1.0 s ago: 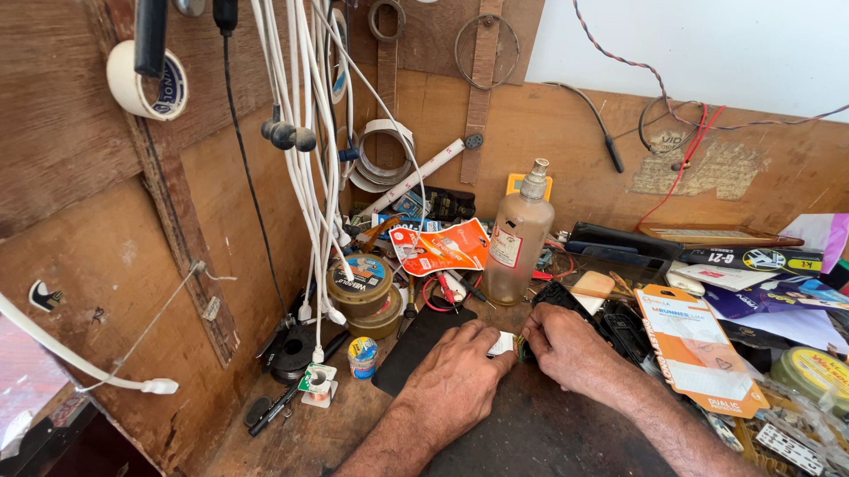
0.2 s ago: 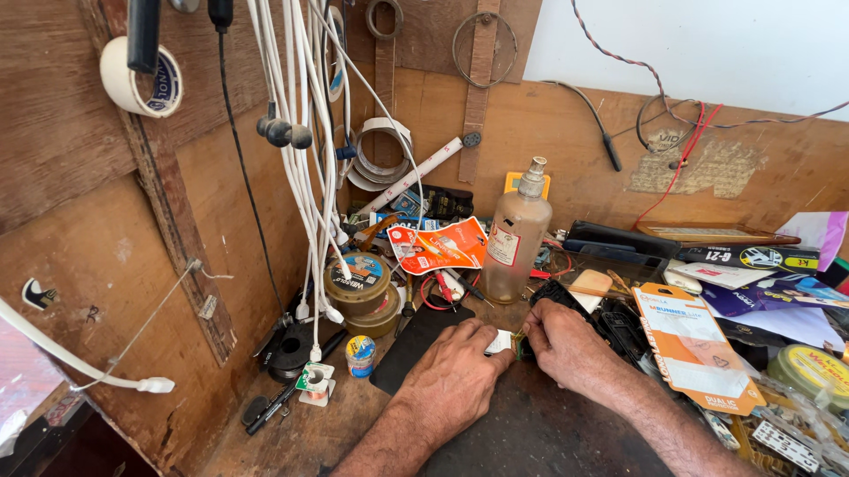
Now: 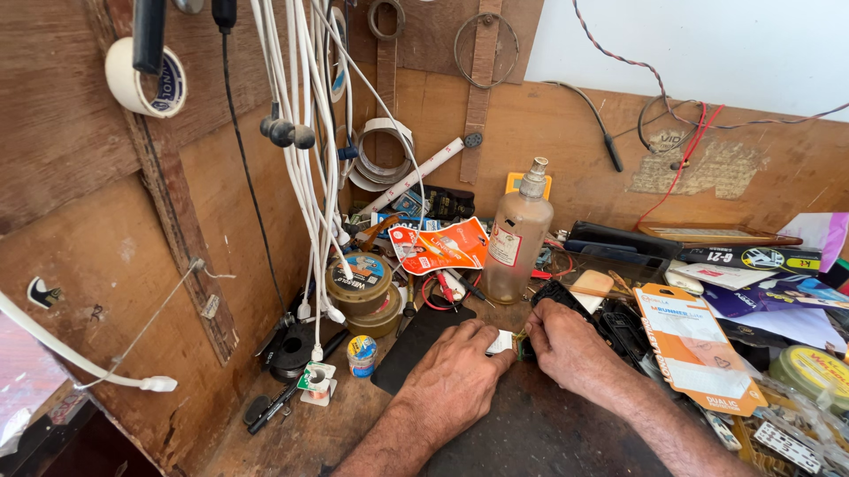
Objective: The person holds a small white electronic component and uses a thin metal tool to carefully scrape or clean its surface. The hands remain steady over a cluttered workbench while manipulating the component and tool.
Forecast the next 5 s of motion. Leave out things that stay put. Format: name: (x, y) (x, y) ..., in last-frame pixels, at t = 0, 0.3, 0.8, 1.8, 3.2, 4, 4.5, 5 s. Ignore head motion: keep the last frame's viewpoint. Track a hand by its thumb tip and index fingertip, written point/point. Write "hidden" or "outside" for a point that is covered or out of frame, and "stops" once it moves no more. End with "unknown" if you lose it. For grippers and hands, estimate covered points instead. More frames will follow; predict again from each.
left hand: (493, 375)/(503, 362) (492, 373)/(506, 360) (495, 372)/(503, 363) (492, 375)/(503, 365) (491, 356)/(500, 324) stops
right hand: (534, 331)/(538, 330) (535, 329)/(540, 328) (535, 328)/(542, 326) (540, 324)/(542, 325) (554, 354)/(558, 340) (562, 372)/(554, 353) (565, 368)/(563, 357) (568, 368)/(562, 359)

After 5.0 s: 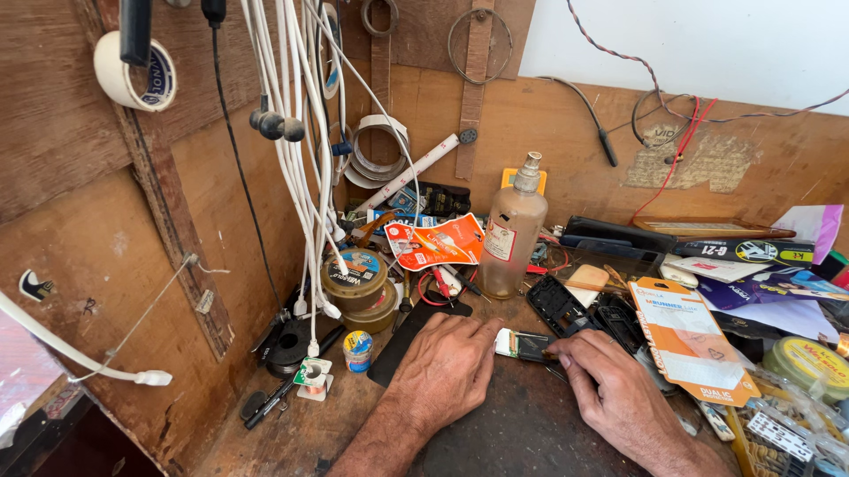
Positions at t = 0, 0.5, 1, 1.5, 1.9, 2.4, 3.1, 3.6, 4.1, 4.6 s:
left hand: (490, 351)/(494, 321) (496, 354)/(505, 302) (495, 364)/(507, 307) (492, 364)/(513, 304) (493, 364)/(513, 301) (495, 364)/(505, 296) (494, 348)/(506, 308) (492, 355)/(507, 323) (519, 365)/(503, 308) (527, 367)/(505, 309)
right hand: (562, 363)/(557, 353) (543, 373)/(550, 316) (549, 361)/(546, 319) (551, 365)/(551, 321) (549, 366)/(553, 320) (549, 364)/(553, 315) (554, 362)/(561, 324) stops

